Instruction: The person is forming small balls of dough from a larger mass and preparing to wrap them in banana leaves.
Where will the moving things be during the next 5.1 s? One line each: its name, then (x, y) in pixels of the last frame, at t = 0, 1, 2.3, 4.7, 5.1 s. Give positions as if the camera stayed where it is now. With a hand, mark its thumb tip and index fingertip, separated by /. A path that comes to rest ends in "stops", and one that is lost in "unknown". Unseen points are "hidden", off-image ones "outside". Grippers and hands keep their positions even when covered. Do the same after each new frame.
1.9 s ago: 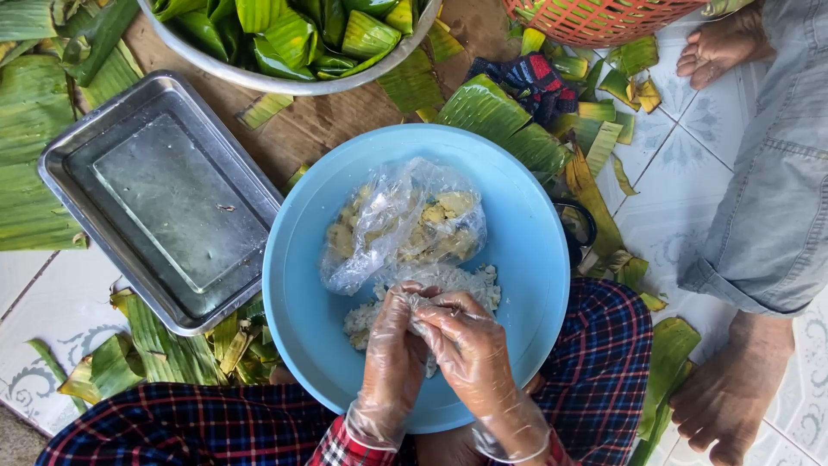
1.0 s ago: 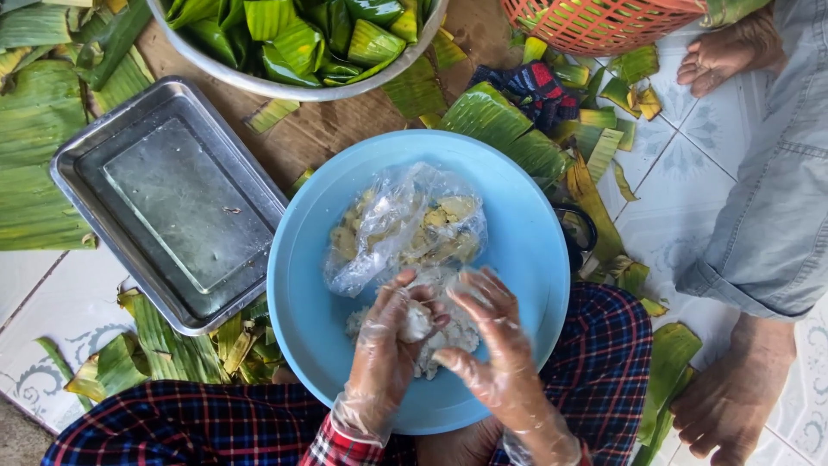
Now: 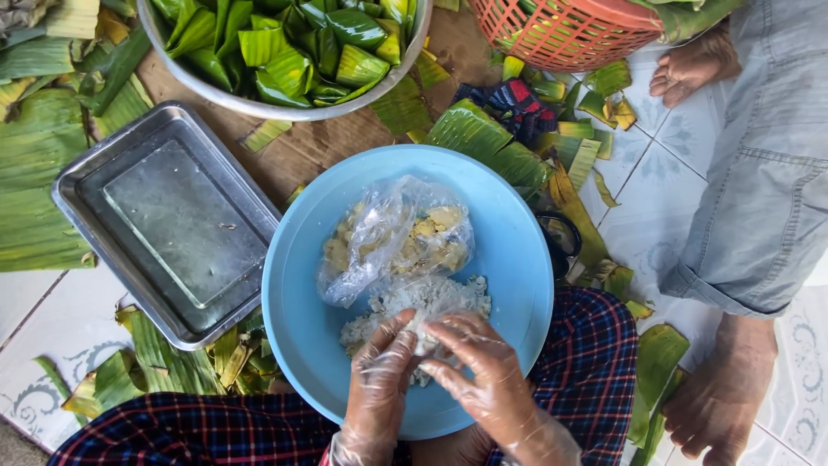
white dough ball: (422, 340) (407, 335) (418, 347) (422, 340) (402, 331)
left hand: (408, 334)/(413, 315) (392, 329)/(397, 310) (395, 327)/(420, 312) (404, 321)/(423, 314) (399, 326)/(419, 315)
right hand: (428, 362)/(426, 320) (444, 344)/(432, 333) (451, 357)/(453, 358) (580, 388)/(663, 263) (406, 341)/(401, 325)

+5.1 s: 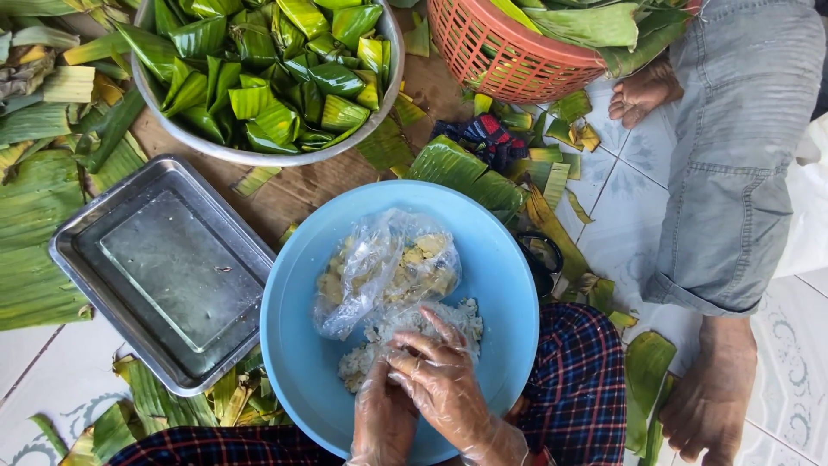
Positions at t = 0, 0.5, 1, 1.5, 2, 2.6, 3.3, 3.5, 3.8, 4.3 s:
white dough ball: (391, 358) (369, 351) (382, 328) (362, 337) (385, 323) (374, 317) (405, 318) (407, 319) (408, 319) (396, 320)
left hand: (387, 354)/(407, 341) (360, 346)/(362, 329) (367, 321)/(384, 310) (344, 323)/(354, 311) (370, 309)/(385, 299) (360, 296)/(365, 289) (394, 307)/(402, 297) (400, 310)/(403, 297) (413, 313)/(412, 301) (388, 307)/(394, 301)
right hand: (394, 367)/(388, 352) (740, 160)/(714, 140) (399, 351)/(387, 318) (429, 372)/(411, 336) (443, 357)/(425, 324) (441, 341)/(437, 335) (424, 320)/(420, 314) (423, 319)/(416, 307) (420, 324)/(414, 304) (438, 330)/(435, 326)

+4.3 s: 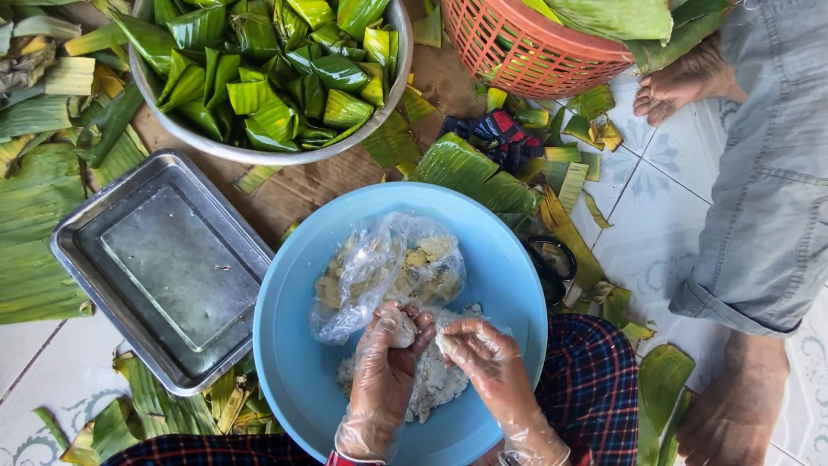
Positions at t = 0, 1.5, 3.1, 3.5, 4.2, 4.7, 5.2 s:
white dough ball: (401, 330) (420, 338) hidden hidden hidden hidden (206, 272)
left hand: (393, 316)/(399, 309) (408, 324)/(420, 312) (381, 376)/(363, 316) (445, 456)/(402, 378) outside/(420, 382) (407, 358)/(414, 367) (168, 251)/(164, 227)
right hand: (444, 343)/(441, 338) (435, 345)/(435, 321) (423, 413)/(408, 363) (427, 399)/(398, 349) (457, 386)/(418, 322) (511, 300)/(508, 265) (433, 344)/(426, 314)

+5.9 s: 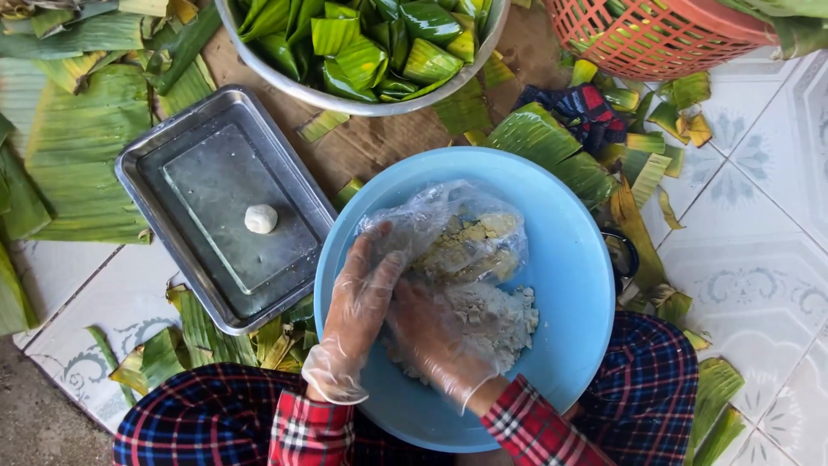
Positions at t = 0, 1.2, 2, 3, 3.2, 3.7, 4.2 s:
white dough ball: hidden hidden hidden (435, 314) (472, 321) (306, 322) (395, 333)
clear plastic bag of yellow filling: (446, 236) (432, 227) (433, 233) (439, 238) stops
left hand: (397, 255)/(390, 224) (381, 263)/(385, 229) (392, 260)/(388, 219) (375, 301)/(381, 268) (424, 324)/(431, 291) (304, 315)/(310, 293) (396, 323)/(398, 308)
right hand: (389, 321)/(377, 297) (457, 243)/(452, 242) (370, 314)/(373, 308) (433, 320)/(425, 296) (472, 329)/(467, 297) (413, 351)/(397, 329) (451, 354)/(443, 331)

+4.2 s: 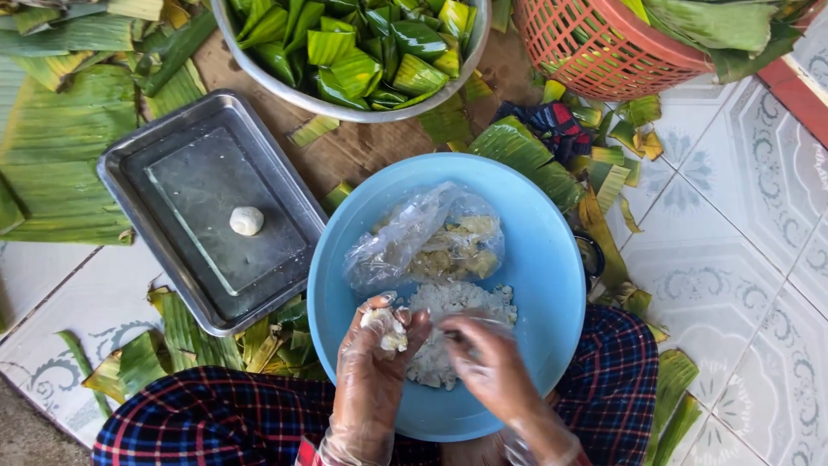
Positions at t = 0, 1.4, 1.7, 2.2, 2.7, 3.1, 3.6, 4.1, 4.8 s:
white dough ball: (386, 329) (425, 334) (448, 345) (430, 344) (415, 333) (397, 321) (409, 311) (410, 318) (438, 322)
clear plastic bag of yellow filling: (424, 238) (424, 238) (424, 238) (424, 238) (424, 238) (425, 241) (427, 246) (427, 241) (439, 247)
left hand: (387, 319)/(389, 305) (433, 334)/(434, 305) (454, 350)/(455, 306) (415, 325)/(427, 303) (420, 326)/(409, 292) (399, 317)/(386, 283) (416, 309)/(400, 272) (420, 317)/(405, 288) (457, 332)/(440, 288)
right hand: (439, 349)/(431, 326) (472, 367)/(463, 328) (453, 339)/(451, 296) (430, 365)/(434, 317) (460, 340)/(517, 258) (470, 261)/(465, 264) (482, 290)/(460, 264) (454, 243)/(446, 253) (502, 323)/(496, 291)

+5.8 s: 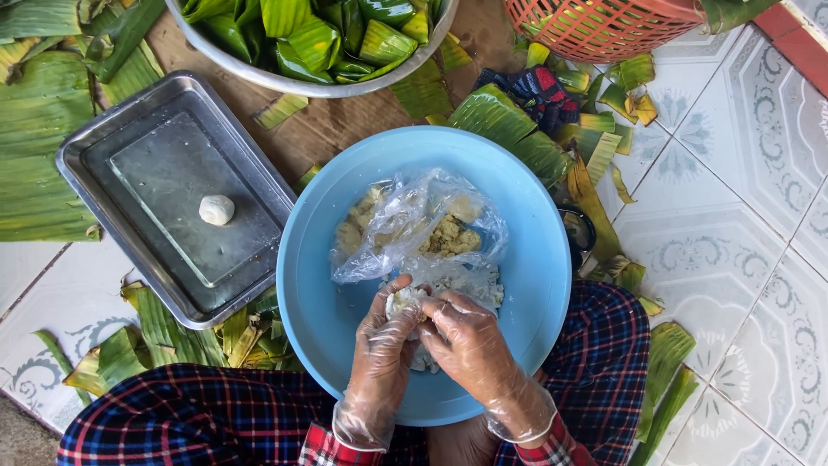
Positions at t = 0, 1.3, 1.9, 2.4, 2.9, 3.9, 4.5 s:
white dough ball: (406, 307) (407, 320) (412, 327) (410, 331) (427, 319) (422, 323) (409, 319)
left hand: (415, 306)/(409, 279) (386, 302)/(411, 277) (393, 302)/(412, 294) (398, 305)/(410, 308) (413, 310)/(427, 287) (411, 314)/(418, 300) (417, 318)/(414, 299)
right hand: (422, 323)/(420, 302) (405, 327)/(403, 307) (423, 331)/(417, 309) (412, 333)/(408, 322) (429, 327)/(428, 302) (428, 325)/(426, 317) (427, 330)/(424, 319)

